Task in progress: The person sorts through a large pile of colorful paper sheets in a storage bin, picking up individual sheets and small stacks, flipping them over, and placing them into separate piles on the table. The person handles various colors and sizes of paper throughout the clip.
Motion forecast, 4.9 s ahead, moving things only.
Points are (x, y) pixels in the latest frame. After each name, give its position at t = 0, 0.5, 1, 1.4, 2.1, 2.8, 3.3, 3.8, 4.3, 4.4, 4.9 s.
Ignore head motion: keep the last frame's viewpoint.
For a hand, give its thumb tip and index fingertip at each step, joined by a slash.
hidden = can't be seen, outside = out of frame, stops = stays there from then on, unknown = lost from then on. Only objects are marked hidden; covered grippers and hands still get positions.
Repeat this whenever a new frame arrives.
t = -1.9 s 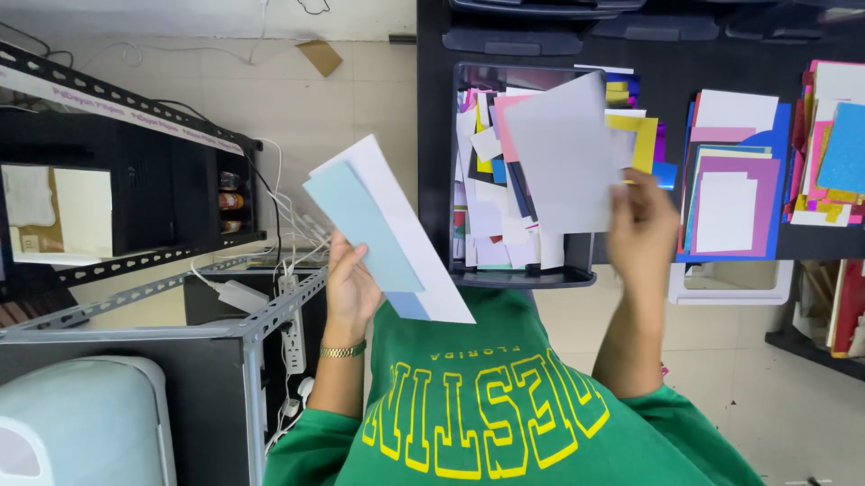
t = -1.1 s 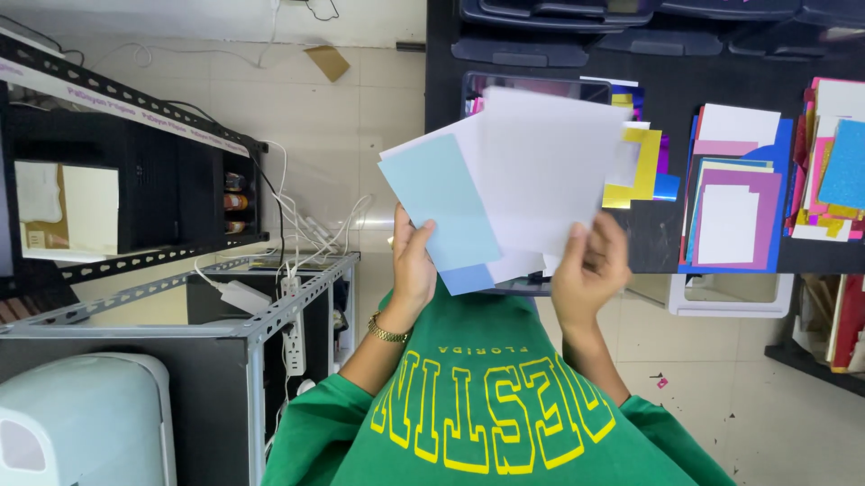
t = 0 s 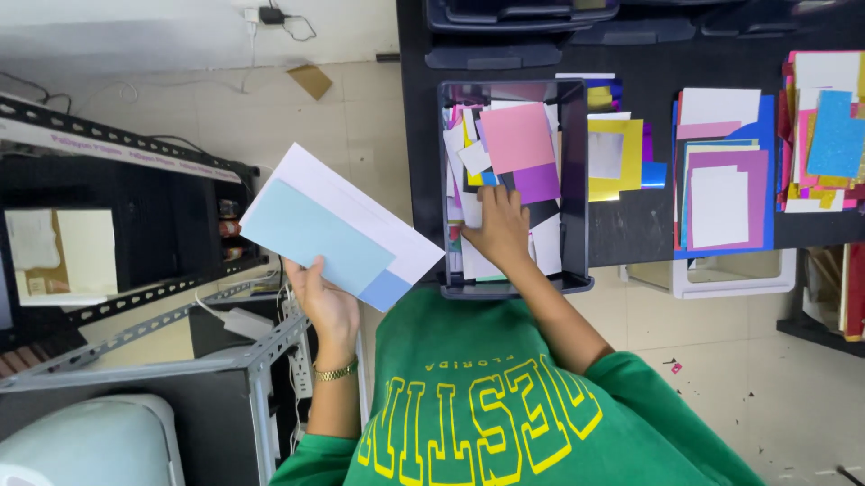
stack of light blue and white papers: (338, 229) (377, 214) (451, 215) (429, 205) (466, 179) (613, 180) (746, 139) (725, 182) (814, 223) (788, 234) (757, 190)
large white paper sheet: hidden (555, 154) (552, 163) (588, 160) (658, 149) (606, 143) stops
left hand: (319, 258)/(288, 237) (357, 239)/(335, 215) (434, 228)/(420, 199) (408, 225)/(387, 199) (453, 195)/(430, 174) (605, 198)/(572, 177) (761, 153)/(733, 128) (729, 184)/(680, 173) (733, 220)/(748, 206) (737, 234)/(761, 223) (814, 184)/(813, 151)
right hand: (467, 233)/(481, 204) (621, 207)/(627, 186) (606, 229)/(616, 210) (630, 236)/(646, 218) (685, 192)/(695, 178) (651, 209)/(651, 191) (746, 207)/(736, 193) (772, 221)/(764, 208) outside (830, 234)/(840, 208) (783, 227)/(780, 221)

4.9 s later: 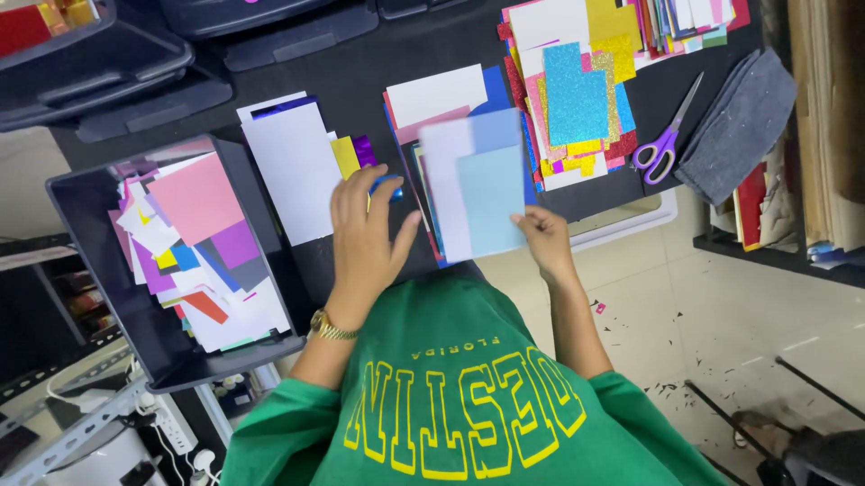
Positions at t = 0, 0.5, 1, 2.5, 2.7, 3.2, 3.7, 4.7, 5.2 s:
stack of light blue and white papers: (476, 186) (463, 185) (463, 192) (450, 199) stops
pink square paper: (196, 197) (196, 197) (196, 197) (180, 370) (176, 376) (153, 363) (97, 464) (129, 359) (122, 351)
purple and lavender papers: (235, 244) (235, 244) (235, 244) (180, 194) (188, 191) (222, 201) (231, 183) (227, 226) (209, 198)
left hand: (423, 216)/(406, 183) (469, 261)/(476, 236) (460, 267)/(465, 243) (144, 436)/(125, 352) (133, 443)/(123, 354) (98, 393)/(73, 338) (27, 452)/(45, 397) (78, 388)/(45, 355) (70, 385)/(2, 367)
right hand: (514, 219)/(511, 212) (501, 210)/(505, 205) (506, 213)/(513, 200) (150, 257)/(161, 215) (141, 247)/(142, 189) (200, 261)/(198, 214) (221, 251)/(210, 222) (200, 321)/(207, 260) (174, 261)/(184, 208)

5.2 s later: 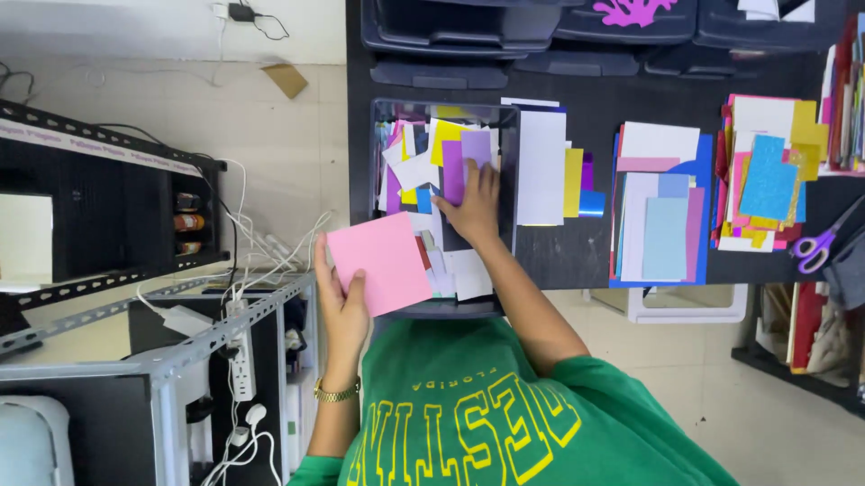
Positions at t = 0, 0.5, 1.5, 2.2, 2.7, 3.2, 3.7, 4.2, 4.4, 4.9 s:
pink square paper: (380, 263) (360, 205) (405, 242) (347, 218) (368, 215) (376, 262) (384, 307) (383, 241) (384, 251) (387, 278)
purple and lavender papers: (466, 159) (466, 164) (372, 204) (333, 206) (325, 193) (368, 192) (368, 250) (361, 186) (362, 169) (368, 196)
yellow square paper: (446, 135) (446, 135) (446, 135) (448, 139) (457, 124) (337, 232) (342, 293) (337, 231) (335, 218) hidden
black sheet with small yellow piece: hidden hidden (445, 175) (445, 175) (445, 175) (445, 175) (463, 180) (454, 189) (371, 227) (346, 250)
left hand: (360, 275)/(315, 239) (333, 214)/(302, 165) (362, 207)/(362, 159) (320, 220)/(334, 179) (307, 200)/(307, 164) (349, 222)/(356, 196) (337, 290)/(356, 256) (328, 229)/(340, 193) (338, 216)/(358, 183) (344, 270)/(339, 224)
right hand: (436, 201)/(470, 159) (452, 197)/(475, 166) (421, 227)/(443, 208) (438, 164)/(470, 155) (465, 156)/(477, 139) (360, 218)/(353, 202) (444, 206)/(475, 185) (471, 205)/(468, 198) (393, 230)/(383, 239) (397, 258)/(373, 246)

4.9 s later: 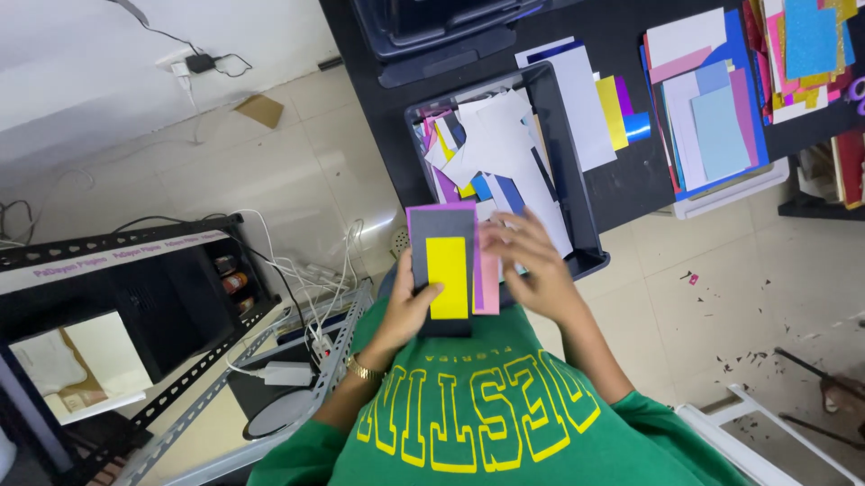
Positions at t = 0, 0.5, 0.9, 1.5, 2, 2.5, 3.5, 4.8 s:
pink square paper: (489, 277) (490, 284) (490, 289) (471, 241) (491, 244) (494, 271) (481, 294) (439, 228)
purple and lavender papers: (441, 207) (419, 246) (415, 243) (385, 214) (405, 196) (441, 215) (416, 236) (352, 217)
black sheet with small yellow piece: (443, 266) (455, 270) (445, 275) (422, 235) (440, 226) (463, 243) (442, 265) (390, 227)
long white paper strip: hidden hidden hidden (542, 150) (530, 186) (532, 155) (437, 168) (335, 141)
left hand: (449, 285)/(420, 243) (443, 313)/(425, 263) (443, 303)/(430, 263) (424, 259)/(398, 229) (432, 245)/(418, 216) (446, 259)/(436, 225) (435, 286)/(432, 256) (394, 251)/(369, 230)
right hand: (506, 258)/(482, 256) (452, 289)/(453, 255) (509, 230)/(507, 218) (548, 181)/(548, 171) (542, 197)/(537, 185) (517, 222)/(524, 215) (501, 225)/(498, 198) (498, 156)/(504, 148)

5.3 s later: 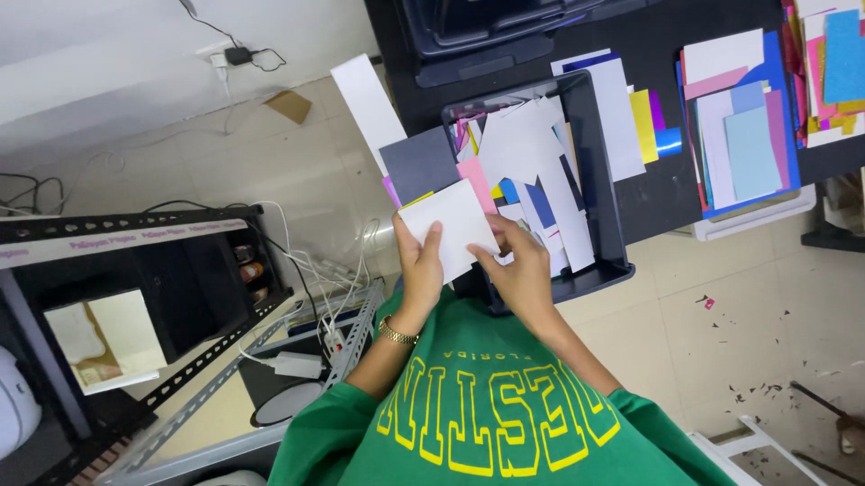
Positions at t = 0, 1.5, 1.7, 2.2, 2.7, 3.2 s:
pink square paper: (474, 182) (430, 178) (444, 142) (433, 181) (428, 180) (496, 235)
purple and lavender papers: (389, 190) (335, 186) (367, 178) (343, 205) (340, 205) (407, 204)
black sheet with small yellow piece: (420, 166) (359, 157) (393, 146) (362, 170) (359, 171) (441, 186)
long white paper strip: (369, 111) (299, 109) (338, 101) (304, 137) (298, 139) (407, 119)
white square card: (450, 231) (404, 217) (414, 213) hidden hidden hidden
white square card: hidden (518, 147) (460, 198) (415, 224) (411, 222) hidden
white square card: hidden hidden hidden (511, 146) (505, 159) (458, 261)
left hand: (440, 221)/(419, 200) (395, 209)/(367, 191) (408, 204)/(394, 186) (424, 221)/(368, 208) (394, 226)/(369, 208) (457, 246)/(436, 230)
right hand: (470, 249)/(486, 219) (532, 157)/(534, 140) (483, 203)/(500, 178) (498, 171)/(520, 143) (522, 167)/(534, 146) (528, 210)/(527, 200)

